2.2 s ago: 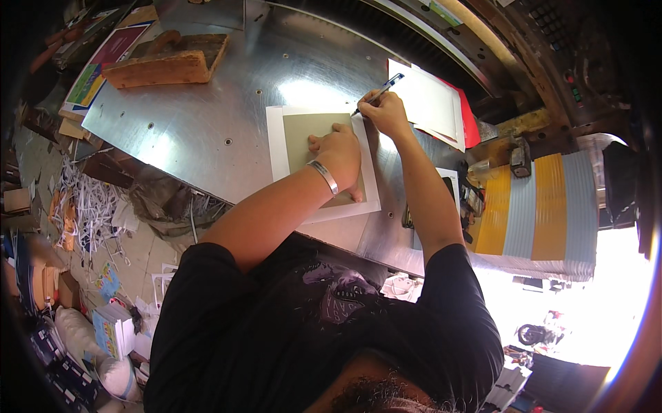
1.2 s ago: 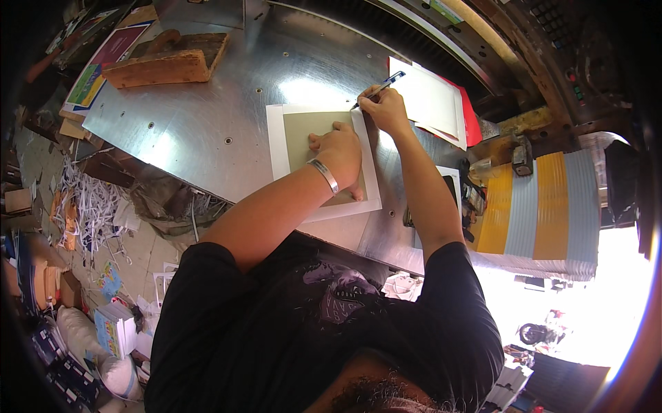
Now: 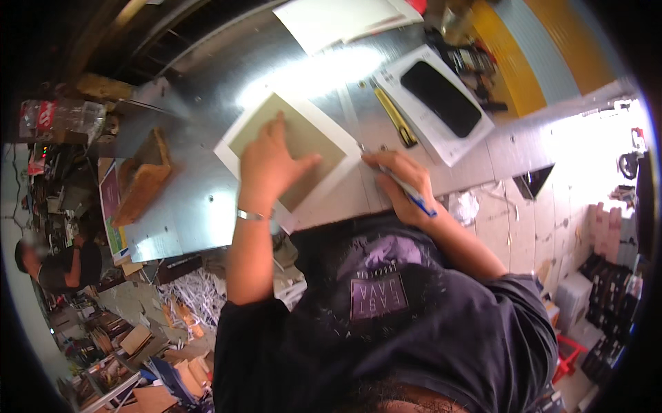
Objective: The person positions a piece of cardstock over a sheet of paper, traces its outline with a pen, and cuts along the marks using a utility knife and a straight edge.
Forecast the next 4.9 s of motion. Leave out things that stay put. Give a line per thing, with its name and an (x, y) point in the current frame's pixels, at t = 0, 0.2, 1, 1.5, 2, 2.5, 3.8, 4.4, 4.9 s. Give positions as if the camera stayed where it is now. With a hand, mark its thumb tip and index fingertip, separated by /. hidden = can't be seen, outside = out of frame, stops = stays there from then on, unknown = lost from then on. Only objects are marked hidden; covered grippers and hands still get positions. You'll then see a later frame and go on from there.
blue ballpoint pen: (399, 183) (412, 168) (393, 141) (385, 147) (387, 146) (393, 147) (393, 153) (378, 156) (393, 109)
olive cardstock sheet: (296, 149) (296, 149) (296, 149) (291, 148) (272, 151) (154, 182) (195, 169) (190, 171) (188, 174)
white paper sheet with red underside: (321, 121) (321, 121) (321, 121) (321, 121) (321, 121) (321, 121) (293, 156) (290, 153) (296, 152)
left hand: (315, 159)/(276, 112) (296, 153)/(274, 109) (323, 157)/(280, 104) (278, 158)/(246, 104) (222, 136)/(216, 119) (156, 223)/(157, 216) (190, 220)/(178, 213) (186, 218)/(174, 210) (189, 214)/(174, 207)
right hand: (383, 172)/(369, 152) (387, 159)/(376, 139) (366, 145)/(362, 136) (364, 146)/(357, 135) (367, 145)/(359, 133) (370, 143)/(361, 131) (375, 155)/(362, 133) (370, 152)/(352, 131) (403, 103)/(370, 88)

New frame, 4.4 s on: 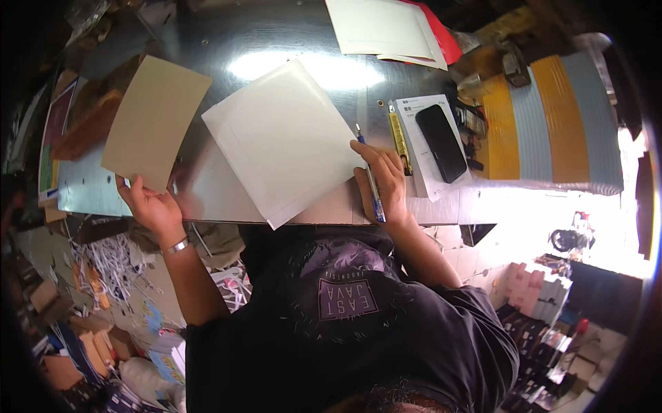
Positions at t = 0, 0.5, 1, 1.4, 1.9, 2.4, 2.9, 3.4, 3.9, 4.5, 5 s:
blue ballpoint pen: (369, 173) (391, 135) (386, 99) (382, 75) (363, 96) stops
olive cardstock sheet: (157, 122) (154, 123) (156, 121) (152, 118) (155, 115) (224, 32) (369, 47) stops
left hand: (137, 176)/(124, 162) (141, 172)/(125, 159) (139, 167)/(123, 156) (133, 164)/(117, 153) (133, 159)/(118, 146) (190, 53)/(180, 40) (334, 42)/(311, 7) (233, 140)/(222, 113) (226, 148)/(209, 128) (133, 99)/(104, 86) (139, 139)/(110, 130)
right hand: (364, 168)/(358, 143) (403, 133)/(381, 109) (391, 128)/(379, 102) (364, 107)/(375, 78) (364, 170)/(376, 133) (363, 196)/(373, 174) (365, 197)/(378, 177) (370, 203)/(380, 184) (376, 197)/(381, 180) stops

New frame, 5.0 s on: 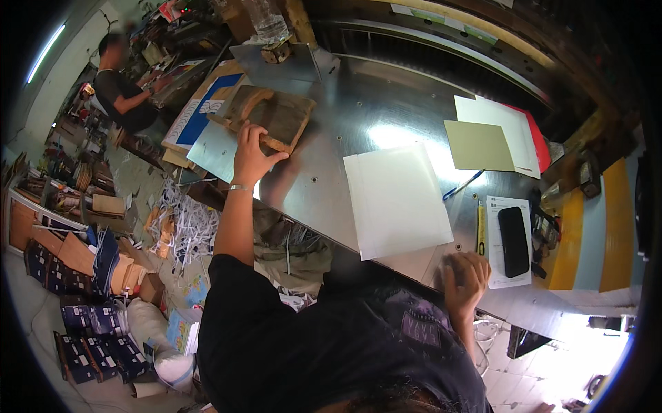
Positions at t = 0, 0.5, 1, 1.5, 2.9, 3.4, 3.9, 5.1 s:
wooden jogging block with handle: (264, 118) (271, 131) (285, 140) (291, 147) hidden hidden hidden hidden
left hand: (283, 152)/(264, 133) (272, 160)/(242, 136) (262, 181)/(247, 152) (265, 181)/(263, 189) (255, 112)/(227, 100) (590, 198)/(616, 187) unknown

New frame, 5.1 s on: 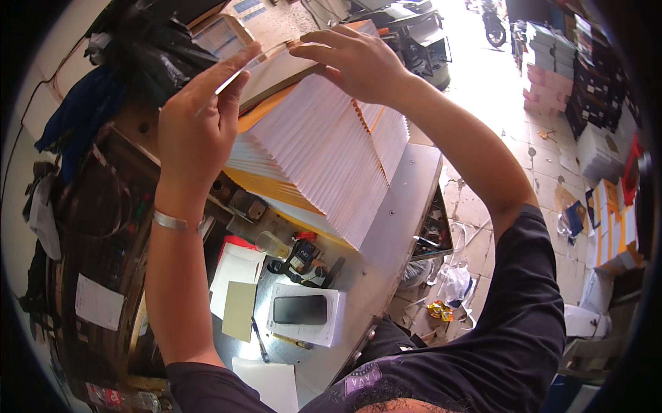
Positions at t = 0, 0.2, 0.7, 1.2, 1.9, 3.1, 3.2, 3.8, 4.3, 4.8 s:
steel ruler: (251, 64) (207, 70) (230, 109) hidden hidden hidden hidden hidden hidden hidden
stack of olive cardstock sheets: (277, 72) (261, 76) (404, 23) (483, 116) (263, 361) (293, 386) (292, 391) (289, 394) stops
left hand: (243, 78)/(258, 47) (208, 74)/(214, 61) (233, 112)/(240, 77) (189, 280)/(205, 255) (262, 407)/(247, 394) outside/(266, 412) stops
right hand: (318, 66)/(294, 52) (313, 45)/(294, 39) (500, 32)/(485, 14) (575, 148)/(580, 122) (299, 348)/(269, 326) (313, 368)/(291, 352) (313, 376)/(289, 359) (322, 390)/(294, 373) (322, 391)/(299, 377) (318, 387)/(296, 376)

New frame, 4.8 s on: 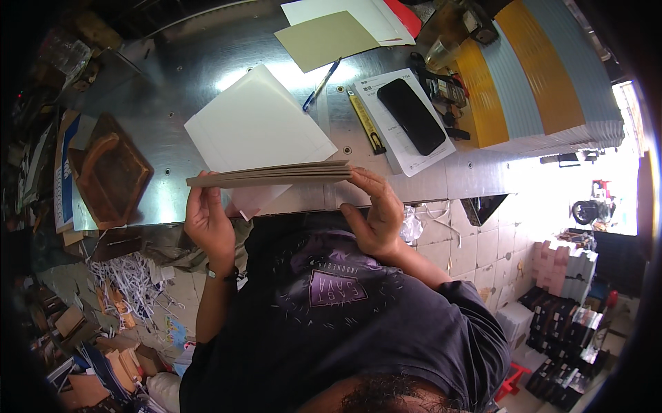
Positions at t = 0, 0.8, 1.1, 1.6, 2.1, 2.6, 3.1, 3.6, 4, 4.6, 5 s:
blue ballpoint pen: (322, 85) (322, 85) (322, 85) (322, 85) (322, 85) (322, 85) (322, 85) (322, 85) (316, 95) (346, 92) (346, 92)
white paper sheet with red underside: (261, 132) (261, 132) (261, 132) (261, 132) (261, 132) (261, 132) (261, 132) (261, 132) (261, 132) (261, 132) (254, 148)
stack of olive cardstock sheets: (269, 173) (274, 172) (292, 170) (311, 177) (337, 160) (317, 167) (301, 36) (232, 37) (223, 48) stops
olive cardstock sheet: hidden hidden hidden hidden hidden (239, 178) (194, 167) (205, 187) (193, 176) (244, 170) (395, 83)
left hand: (212, 188)/(202, 173) (215, 187)/(207, 173) (225, 186)/(220, 169) (231, 177)/(240, 163) (256, 196)/(241, 160) (223, 179)/(236, 162) (151, 219)/(152, 201) (164, 237)/(166, 221) (154, 226)/(156, 209) (189, 206)/(189, 186) (282, 215)/(272, 176)
right hand: (342, 204)/(353, 173) (339, 182)/(341, 154) (356, 172)/(360, 146) (375, 170)/(366, 152) (401, 167)/(401, 143) (378, 160)/(377, 137) (360, 35)/(354, 26) (252, 25)/(269, 21) (315, 104)/(325, 92) (323, 161)/(312, 117) (456, 131)/(456, 100)

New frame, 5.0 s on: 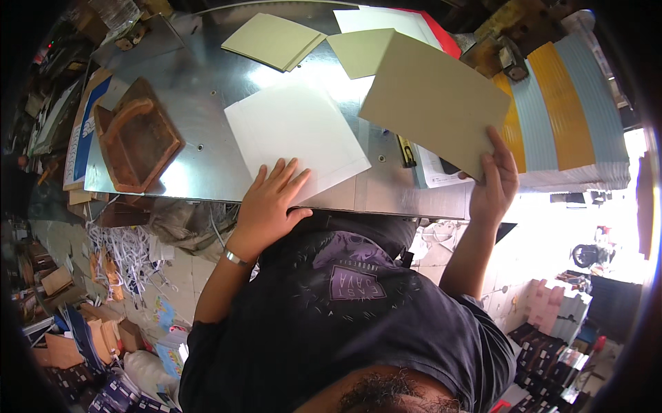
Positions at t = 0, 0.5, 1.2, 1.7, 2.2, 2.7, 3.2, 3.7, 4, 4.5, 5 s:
white paper sheet with red underside: (297, 139) (260, 135) (273, 140) (273, 130) (277, 131) (278, 130) (282, 128) (283, 127) (287, 127) (284, 143) (284, 143)
olive cardstock sheet: (435, 103) (368, 169) (355, 148) stops
dark flat metal strip: hidden hidden hidden hidden hidden hidden hidden (494, 235) (495, 250) (484, 250) (493, 259)
left hand: (309, 209)/(306, 170) (274, 186)/(271, 172) (314, 187)/(309, 156) (315, 172)/(306, 143) (314, 172)/(306, 145) (309, 170)/(304, 144) (310, 170)/(304, 143) (313, 171)/(307, 143) (313, 169)/(309, 143) (433, 276)/(445, 253) (468, 290)/(470, 275)
right hand: (483, 155)/(486, 127) (418, 192)/(416, 166) (368, 203)/(385, 162) (403, 208)/(416, 184) (489, 217)/(496, 211) (486, 230)/(493, 229) (485, 231)/(493, 233) (491, 235)/(490, 241) (498, 261)/(498, 261) (502, 226)/(491, 217) (488, 213)/(477, 212)

